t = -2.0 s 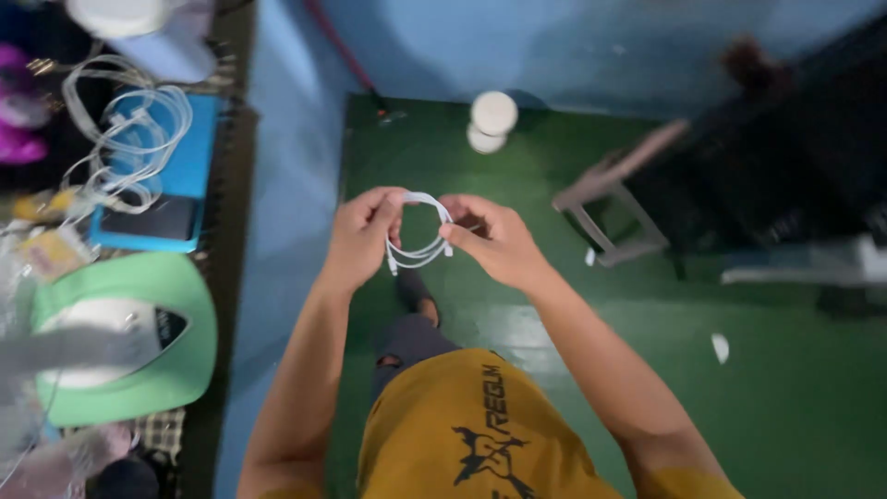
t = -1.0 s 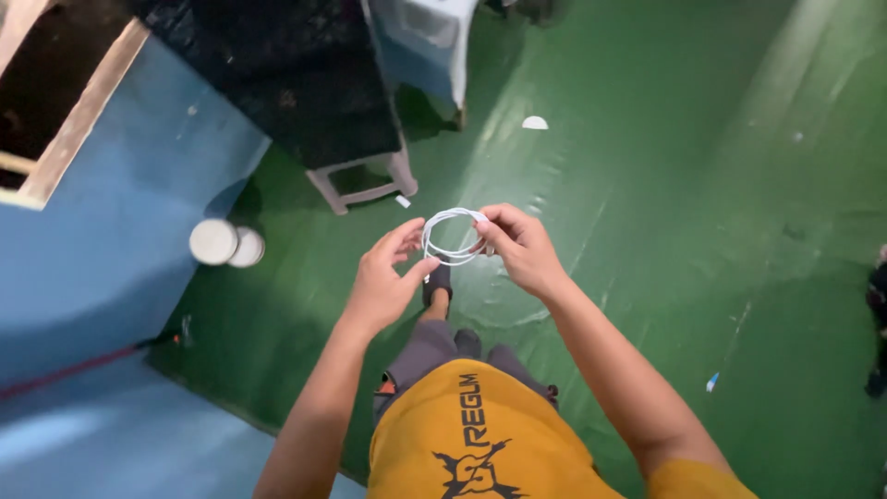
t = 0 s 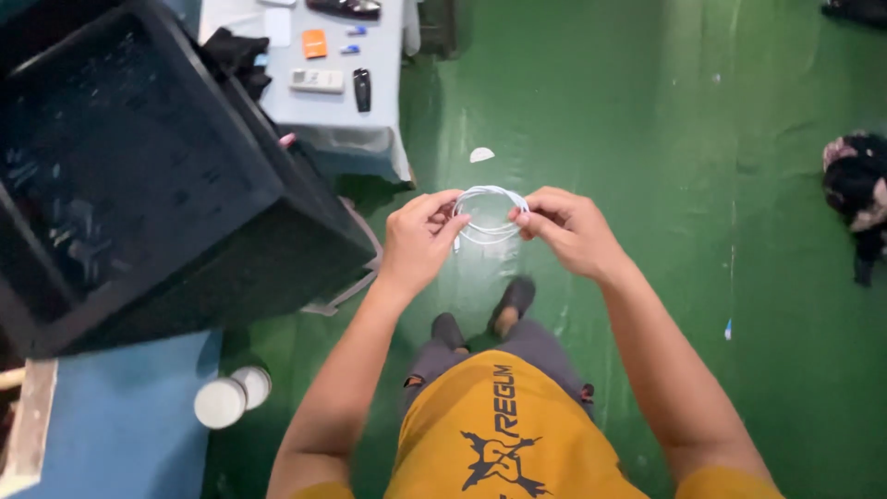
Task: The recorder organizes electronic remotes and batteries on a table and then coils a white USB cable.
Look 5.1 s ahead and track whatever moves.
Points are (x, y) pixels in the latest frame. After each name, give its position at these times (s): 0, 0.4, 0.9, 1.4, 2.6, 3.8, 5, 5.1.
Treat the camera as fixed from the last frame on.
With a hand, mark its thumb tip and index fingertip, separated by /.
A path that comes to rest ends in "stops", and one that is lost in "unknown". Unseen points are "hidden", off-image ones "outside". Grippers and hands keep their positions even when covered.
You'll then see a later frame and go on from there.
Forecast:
white USB cable: (489, 215) (518, 93) outside outside outside outside outside outside
left hand: (466, 218)/(460, 194) (473, 145)/(474, 116) (489, 61)/(495, 39) (504, 17)/outside (398, 3)/outside outside (428, 213)/(413, 226) (446, 268)/(432, 289)
right hand: (521, 217)/(512, 217) (534, 135)/(524, 134) (569, 68)/(563, 64) (564, 5)/(559, 7) outside outside (316, 99)/(285, 104) (322, 155)/(286, 161)

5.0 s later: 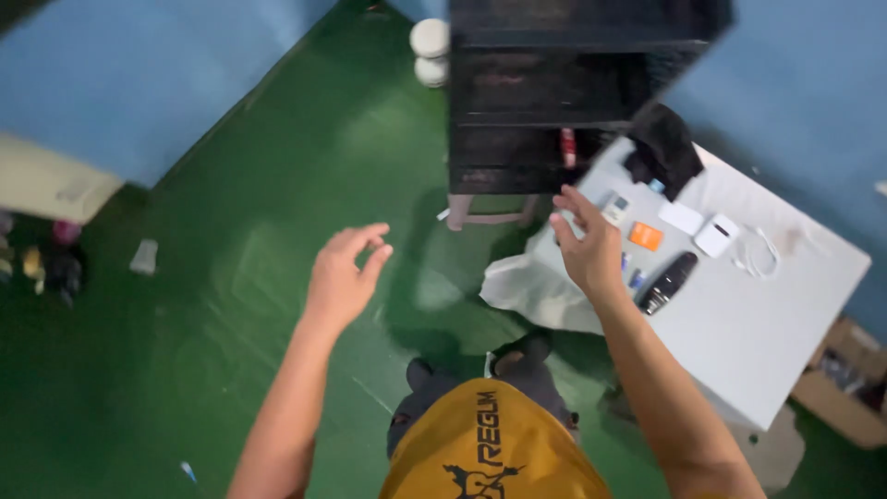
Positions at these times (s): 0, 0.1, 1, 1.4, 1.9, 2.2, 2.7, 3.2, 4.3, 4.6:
left hand: (386, 251)/(383, 228) (318, 232)/(306, 205) (69, 113)/outside (94, 62)/outside (59, 60)/outside outside outside outside outside outside
right hand: (555, 217)/(567, 188) (496, 186)/(509, 150) outside outside outside outside outside outside outside outside

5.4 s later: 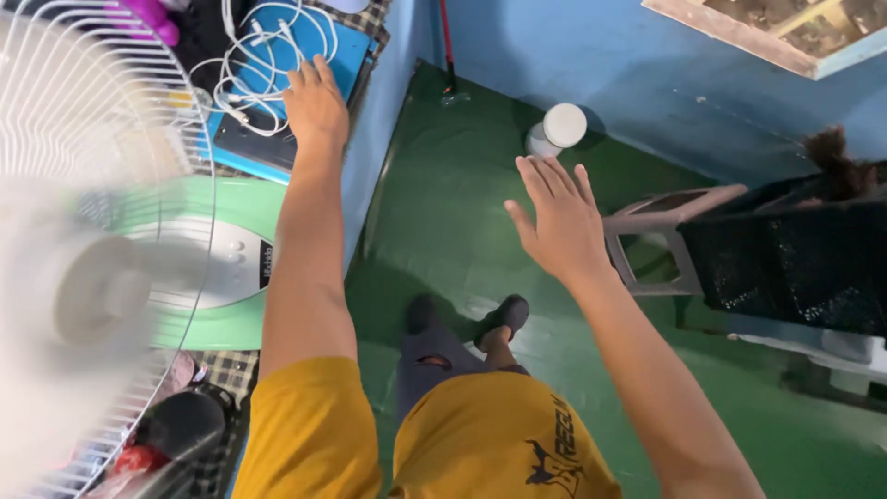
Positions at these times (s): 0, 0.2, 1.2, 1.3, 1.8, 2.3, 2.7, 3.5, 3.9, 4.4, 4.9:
white USB cable: (284, 53) (287, 50) outside outside outside outside outside outside outside outside outside
left hand: (327, 88)/(313, 53) (321, 85)/(318, 86) (615, 138)/(615, 132) (616, 149)/(614, 152) (660, 297)/(687, 248) (836, 473)/(831, 468) (842, 474)/(829, 465) outside outside outside outside
right hand: (511, 206)/(524, 159) (516, 211)/(529, 164) (628, 218)/(641, 190) (668, 242)/(652, 240) (771, 355)/(766, 347) outside outside outside outside outside outside

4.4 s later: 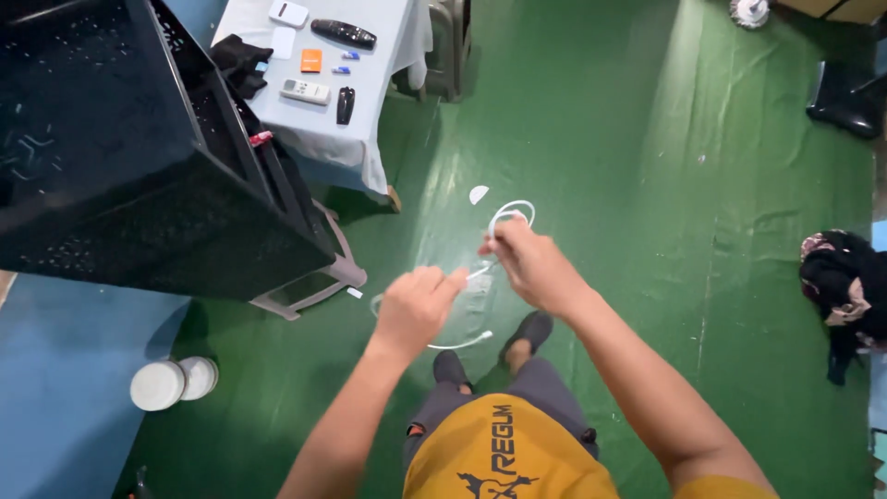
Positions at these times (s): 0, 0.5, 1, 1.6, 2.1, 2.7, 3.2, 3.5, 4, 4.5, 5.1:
white USB cable: (504, 230) (555, 162) (564, 126) (629, 75) (581, 93) (531, 68) (512, 79) (503, 36) outside outside outside
left hand: (457, 288)/(465, 272) (491, 203)/(499, 185) (546, 134)/(548, 119) (580, 149)/(590, 131) (537, 96)/(548, 72) (505, 67)/(516, 71) (525, 96)/(502, 69) (475, 68)/(470, 63) outside outside outside
right hand: (494, 243)/(493, 238) (595, 145)/(574, 149) (566, 141)/(558, 155) (615, 97)/(616, 94) (609, 80)/(604, 103) (551, 49)/(542, 63) (528, 64)/(523, 71) (523, 28)/(516, 43) outside outside outside

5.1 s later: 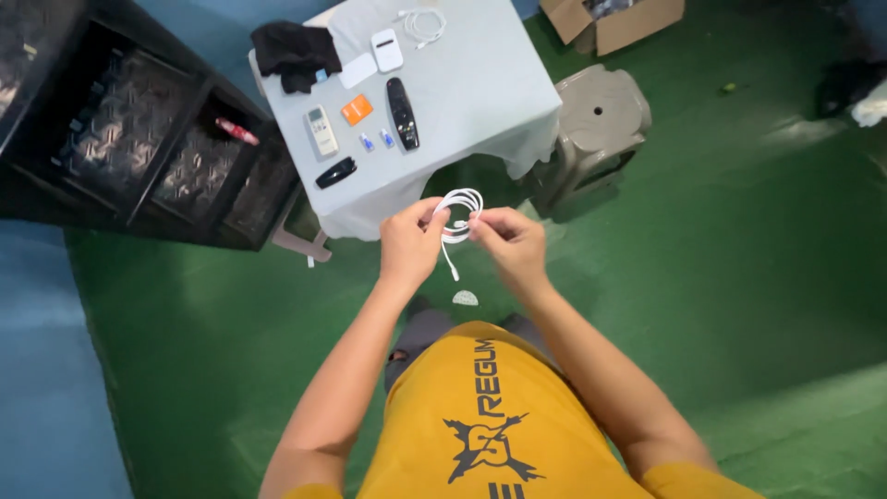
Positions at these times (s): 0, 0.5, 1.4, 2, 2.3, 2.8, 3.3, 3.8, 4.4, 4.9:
white USB cable: (459, 216) (413, 206) (339, 201) (424, 112) (422, 71) (423, 59) (317, 99) stops
left hand: (445, 210)/(444, 201) (397, 202)/(403, 196) (322, 218)/(326, 196) (346, 225)/(342, 207) (370, 204)/(364, 190) (379, 177)/(369, 165) (362, 166)/(336, 142) (278, 348)/(227, 341) outside (43, 482)/outside
right hand: (474, 226)/(473, 222) (430, 223)/(433, 204) (366, 208)/(365, 198) (445, 119)/(445, 116) (436, 72)/(435, 78) (441, 61)/(439, 68) (409, 68)/(400, 38) (270, 238)/(223, 208) (48, 389)/outside (29, 323)/outside

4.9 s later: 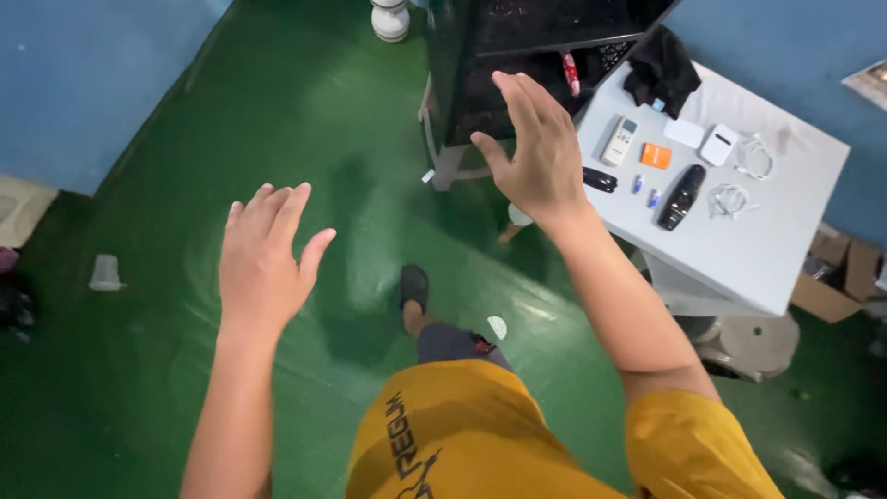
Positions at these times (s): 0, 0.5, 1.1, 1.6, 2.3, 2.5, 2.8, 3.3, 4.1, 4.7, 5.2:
left hand: (329, 233)/(301, 186) (280, 148)/(257, 86) (230, 84)/(205, 8) (156, 32)/outside outside outside outside outside outside outside outside
right hand: (477, 140)/(499, 76) (415, 91)/(432, 29) (352, 89)/(365, 23) (279, 58)/outside outside outside outside outside outside outside outside

